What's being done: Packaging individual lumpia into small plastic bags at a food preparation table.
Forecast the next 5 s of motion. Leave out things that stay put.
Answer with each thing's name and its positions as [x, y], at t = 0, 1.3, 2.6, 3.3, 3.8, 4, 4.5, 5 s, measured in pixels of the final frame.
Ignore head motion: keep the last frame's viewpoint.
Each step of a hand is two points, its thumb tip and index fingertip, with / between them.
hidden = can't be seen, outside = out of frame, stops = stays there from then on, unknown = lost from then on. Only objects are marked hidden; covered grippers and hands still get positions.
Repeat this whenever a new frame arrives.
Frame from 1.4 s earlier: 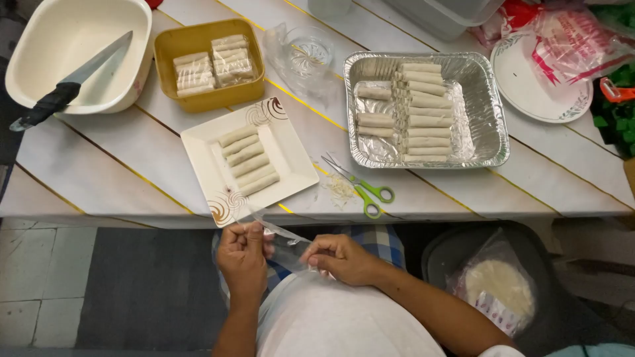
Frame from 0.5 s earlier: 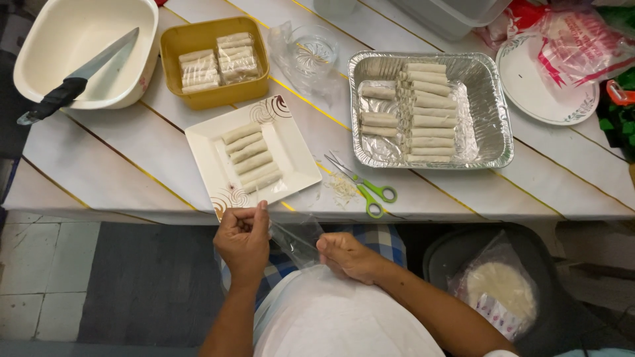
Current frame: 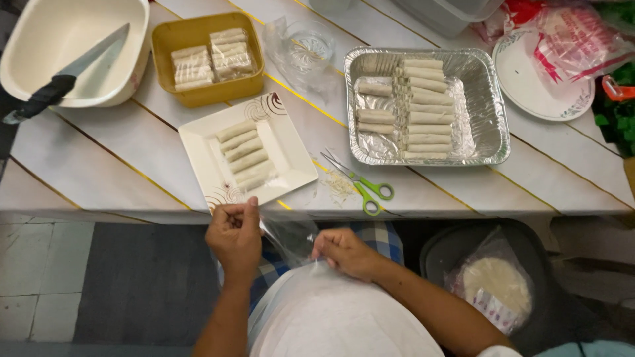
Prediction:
small clear plastic bag: [284, 234] [280, 203] [269, 242] [302, 264] [291, 260] [302, 264] [296, 262] [295, 262]
left hand: [253, 199]/[249, 209] [215, 168]/[214, 176] [209, 238]/[179, 237] [290, 246]/[290, 250] [281, 244]/[284, 254] [289, 249]/[292, 253] [281, 244]/[282, 259] [283, 244]/[282, 256]
right hand: [317, 241]/[315, 255] [325, 206]/[322, 221] [309, 224]/[331, 239] [301, 239]/[294, 242] [300, 249]/[294, 247] [303, 235]/[309, 250] [298, 238]/[293, 243] [296, 245]/[294, 240]

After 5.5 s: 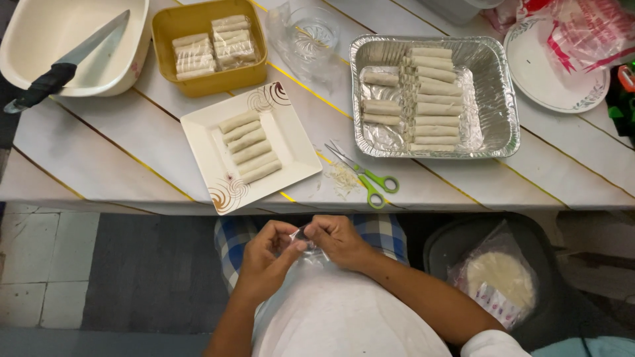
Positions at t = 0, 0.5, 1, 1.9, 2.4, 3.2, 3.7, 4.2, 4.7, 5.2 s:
small clear plastic bag: [312, 254] [307, 259] [296, 257] [314, 254] [312, 254] [317, 261] [298, 250] [292, 250] [305, 248] [299, 243]
left hand: [304, 243]/[298, 236] [296, 236]/[297, 246] [289, 232]/[293, 249] [306, 241]/[307, 250] [303, 243]/[299, 255] [305, 236]/[305, 241] [286, 238]/[289, 244] [287, 239]/[287, 252] [298, 238]/[294, 245] [291, 236]/[294, 243]
right hand: [306, 228]/[316, 243] [305, 231]/[305, 238] [305, 243]/[296, 233] [312, 227]/[323, 241] [311, 229]/[314, 242] [312, 235]/[334, 246] [295, 230]/[293, 237] [295, 239]/[292, 239] [306, 238]/[311, 245] [304, 244]/[318, 250]

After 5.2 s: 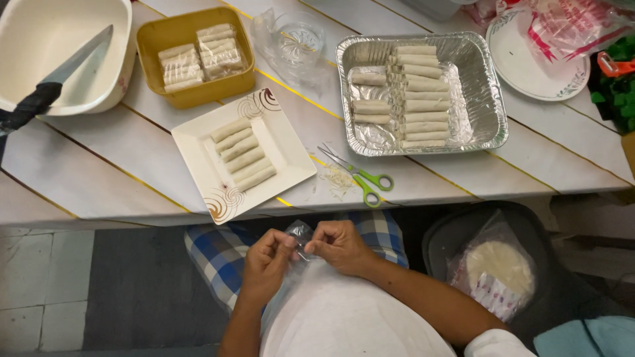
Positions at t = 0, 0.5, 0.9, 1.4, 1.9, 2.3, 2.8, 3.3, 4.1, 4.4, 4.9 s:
small clear plastic bag: [300, 246] [304, 250] [304, 255] [304, 254] [300, 256] [303, 254] [301, 260] [294, 259] [298, 262] [293, 262] [302, 266]
left hand: [291, 240]/[294, 246] [292, 240]/[295, 265] [296, 244]/[296, 263] [292, 241]/[294, 246] [289, 240]/[292, 248] [292, 245]/[293, 262] [291, 246]/[291, 246] [283, 241]/[285, 244] [289, 245]/[290, 256] [285, 249]/[285, 245] [296, 257]/[293, 234]
right hand: [305, 247]/[319, 251] [305, 233]/[313, 242] [303, 238]/[306, 245] [302, 236]/[315, 246] [298, 239]/[298, 240] [302, 239]/[312, 246] [297, 240]/[298, 248] [298, 243]/[293, 235] [295, 246]/[301, 250] [295, 246]/[289, 246] [294, 244]/[309, 251]

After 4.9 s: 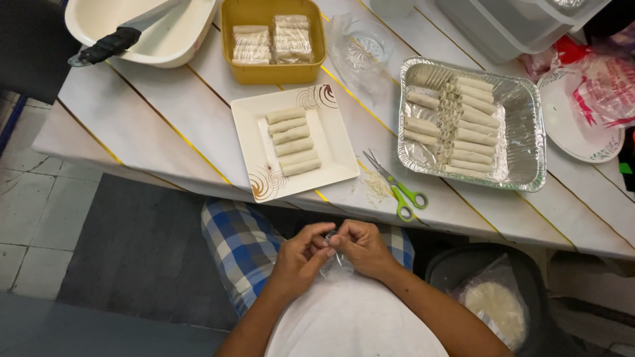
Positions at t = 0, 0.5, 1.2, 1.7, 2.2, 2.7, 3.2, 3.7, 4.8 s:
left hand: [331, 251]/[333, 228] [324, 245]/[324, 239] [338, 249]/[341, 236] [333, 248]/[334, 231] [345, 250]/[348, 232] [347, 242]/[348, 225] [345, 238]/[351, 232] [333, 244]/[331, 246] [329, 229]/[327, 247]
right hand: [330, 238]/[342, 248] [331, 239]/[327, 239] [334, 244]/[348, 249] [332, 248]/[349, 248] [334, 254]/[347, 249] [331, 258]/[346, 248] [336, 253]/[348, 244] [345, 270]/[357, 266] [335, 243]/[334, 243]

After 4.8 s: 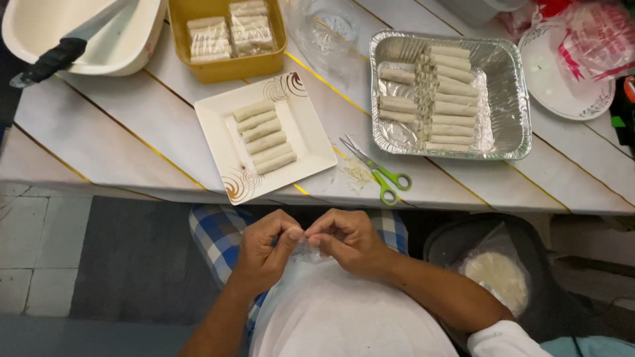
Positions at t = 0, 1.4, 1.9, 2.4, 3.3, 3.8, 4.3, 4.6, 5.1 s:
small clear plastic bag: [306, 253] [302, 261] [302, 257] [297, 252] [271, 244] [284, 246] [311, 238] [309, 253] [305, 240]
left hand: [299, 226]/[301, 243] [285, 221]/[287, 251] [290, 221]/[290, 250] [292, 220]/[297, 242] [285, 247]/[256, 226] [279, 235]/[275, 236] [297, 239]/[300, 241] [301, 251]/[299, 256] [294, 235]/[294, 236]
right hand: [309, 238]/[309, 238] [307, 267]/[305, 241] [307, 285]/[310, 277] [299, 269]/[303, 272] [289, 255]/[271, 228] [299, 264]/[283, 219] [308, 247]/[312, 231] [307, 255]/[304, 247] [309, 238]/[322, 242]

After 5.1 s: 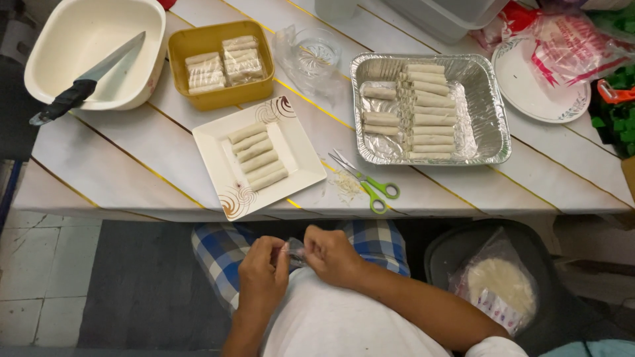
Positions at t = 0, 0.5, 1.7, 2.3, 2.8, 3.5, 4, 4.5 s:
small clear plastic bag: [296, 253] [290, 260] [292, 253] [309, 243] [302, 243] [290, 248] [297, 249] [312, 241]
left hand: [284, 248]/[284, 250] [321, 284]/[311, 288] [282, 249]/[274, 248] [323, 272]/[319, 272] [295, 251]/[294, 251] [295, 262]/[286, 267] [288, 261]/[283, 254] [305, 254]/[297, 263]
right hand: [300, 251]/[312, 255] [300, 240]/[316, 245] [300, 249]/[312, 246] [310, 227]/[314, 227] [299, 241]/[303, 230] [295, 247]/[307, 241] [300, 249]/[313, 248] [310, 223]/[321, 228]

